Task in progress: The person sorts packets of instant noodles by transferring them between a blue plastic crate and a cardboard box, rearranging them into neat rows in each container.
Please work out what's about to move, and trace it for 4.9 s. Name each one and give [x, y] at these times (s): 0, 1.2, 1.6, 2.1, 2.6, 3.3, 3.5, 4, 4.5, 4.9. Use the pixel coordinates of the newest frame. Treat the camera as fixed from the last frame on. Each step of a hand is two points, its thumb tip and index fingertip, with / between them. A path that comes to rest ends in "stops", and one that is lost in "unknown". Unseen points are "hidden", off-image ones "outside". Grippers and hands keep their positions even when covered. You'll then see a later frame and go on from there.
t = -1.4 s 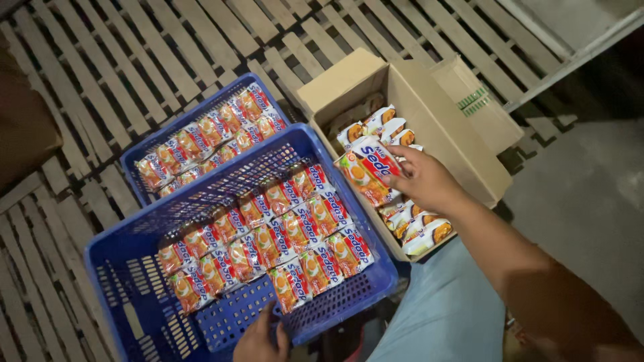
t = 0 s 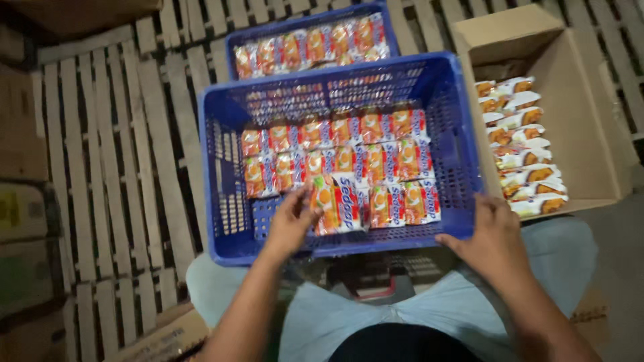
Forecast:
Mie Sedaap noodle packet: [337, 204] [325, 212] stops
Mie Sedaap noodle packet: hidden hidden hidden hidden hidden [513, 161] [506, 152] [516, 158] [467, 210] [431, 221]
left hand: [320, 209]/[308, 186] [313, 221]/[308, 199] [314, 222]/[309, 203] [362, 209]/[350, 191] [348, 226]/[343, 214] [322, 234]/[316, 225] [328, 236]/[322, 232] [361, 235]/[356, 218] [437, 231]/[432, 193] [426, 237]/[419, 201]
right hand: [443, 238]/[477, 197] [446, 246]/[486, 204] [444, 245]/[484, 199] [443, 248]/[467, 206] [559, 215]/[562, 189] [543, 143]/[542, 172] [526, 150]/[535, 160] [559, 171]/[557, 147] [491, 243]/[499, 194] [456, 257]/[463, 206]

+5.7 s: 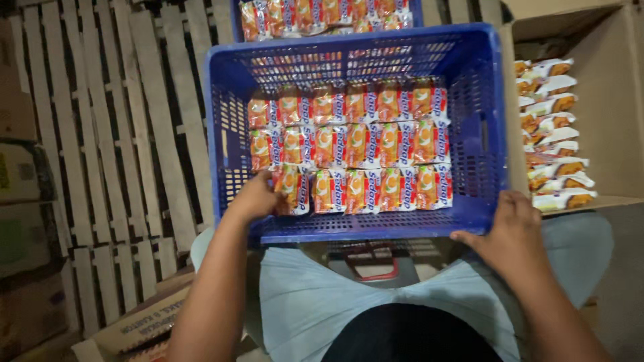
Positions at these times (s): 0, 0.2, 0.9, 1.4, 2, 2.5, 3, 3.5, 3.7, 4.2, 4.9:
Mie Sedaap noodle packet: hidden hidden hidden hidden hidden [555, 160] [549, 153] [598, 156] [573, 181] [472, 231] [263, 182]
left hand: [281, 194]/[278, 179] [287, 205]/[285, 201] [297, 200]/[292, 192] [300, 192]/[292, 186] [410, 226]/[414, 213] [413, 220]/[403, 190] [414, 220]/[406, 203] [419, 224]/[407, 210] [423, 222]/[416, 213] [457, 236]/[453, 213] [272, 183]/[250, 187]
right hand: [454, 237]/[501, 192] [456, 236]/[491, 191] [457, 236]/[494, 189] [454, 237]/[487, 189] [496, 228]/[512, 197] [583, 154]/[580, 149] [551, 161]/[561, 172] [602, 184]/[617, 147] [571, 217]/[586, 163] [483, 261]/[481, 211] [471, 230]/[489, 201]

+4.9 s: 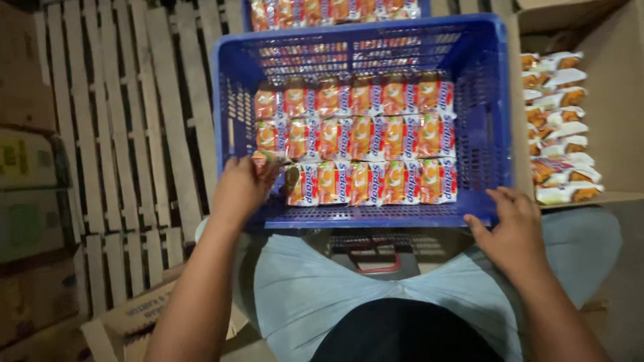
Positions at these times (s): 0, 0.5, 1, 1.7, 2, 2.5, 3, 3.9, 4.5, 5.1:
Mie Sedaap noodle packet: [268, 167] [274, 180] [274, 183] [275, 181] [275, 180] [274, 183] stops
left hand: [276, 168]/[255, 171] [273, 185]/[265, 173] [289, 207]/[261, 178] [278, 198]/[280, 167] [282, 204]/[281, 167] [298, 178]/[299, 156] [330, 188]/[332, 169] [360, 194]/[366, 185] [391, 214]/[384, 193] [387, 204]/[383, 185]
right hand: [470, 218]/[489, 190] [470, 219]/[478, 196] [470, 220]/[481, 196] [472, 223]/[485, 200] [473, 223]/[485, 200] [452, 196]/[458, 175] [398, 187]/[398, 169] [392, 195]/[385, 175] [499, 182]/[503, 170] [609, 163]/[609, 166]

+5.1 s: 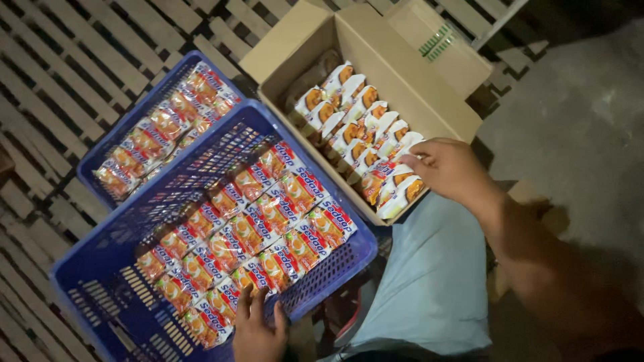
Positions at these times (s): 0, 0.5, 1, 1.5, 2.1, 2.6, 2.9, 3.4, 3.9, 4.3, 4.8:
Mie Sedaap noodle packet: [379, 178] [377, 179] [361, 192] [306, 279] [260, 231] [273, 160] stops
left hand: [278, 303]/[266, 287] [278, 301]/[269, 289] [283, 306]/[280, 296] [296, 308]/[274, 265] [249, 248]/[245, 236] [262, 163]/[256, 162] [273, 178]/[246, 156] [260, 156]/[253, 151] [279, 217]/[271, 199] [287, 309]/[278, 289] [276, 304]/[274, 291]
right hand: [403, 159]/[411, 155] [383, 174]/[400, 175] [390, 204]/[390, 166] [326, 292]/[321, 262] [344, 277]/[368, 222] [347, 276]/[370, 223] [345, 276]/[372, 225] [344, 277]/[371, 225] [346, 277]/[364, 227] [388, 224]/[386, 203] [400, 171]/[419, 181]

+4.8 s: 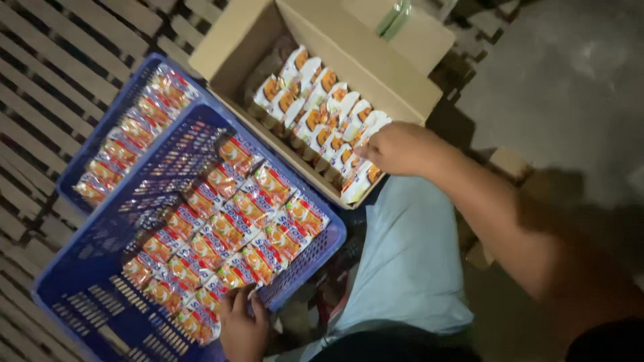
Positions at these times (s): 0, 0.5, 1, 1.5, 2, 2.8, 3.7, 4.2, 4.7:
Mie Sedaap noodle packet: [355, 172] [355, 174] [328, 199] [279, 270] [208, 209] [213, 176] stops
Mie Sedaap noodle packet: hidden hidden hidden hidden hidden [287, 64] [287, 64] [280, 61] [284, 77]
left hand: [255, 296]/[253, 283] [257, 298]/[256, 284] [263, 283]/[262, 270] [263, 291]/[253, 277] [198, 221]/[184, 228] [216, 194]/[194, 176] [305, 285]/[296, 268] unknown
right hand: [357, 151]/[380, 159] [351, 174]/[373, 155] [340, 218]/[343, 187] [320, 266]/[319, 234] [347, 250]/[353, 203] [347, 251]/[361, 206] [323, 128]/[331, 128] [274, 58]/[284, 59] [285, 56]/[282, 55]

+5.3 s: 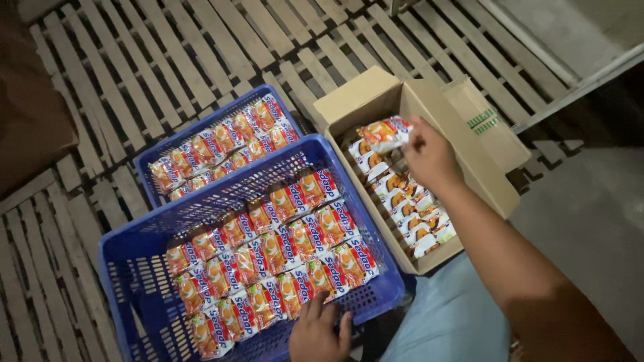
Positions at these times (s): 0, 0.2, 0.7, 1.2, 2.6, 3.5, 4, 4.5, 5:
Mie Sedaap noodle packet: [386, 134] [383, 166] [334, 285] [281, 260] [257, 215] stops
left hand: [349, 313]/[338, 310] [347, 315]/[340, 314] [311, 296]/[304, 269] [259, 276]/[250, 257] [267, 230]/[243, 209] [299, 293]/[293, 278] [324, 314]/[316, 302] [321, 315]/[317, 310] [326, 306]/[320, 307]
right hand: [406, 150]/[414, 152] [414, 203]/[419, 206] [356, 333]/[368, 338] [373, 309]/[389, 269] [375, 314]/[404, 254] [373, 278]/[379, 243] [395, 147]/[399, 144] [391, 135]/[383, 140] [408, 130]/[394, 129]

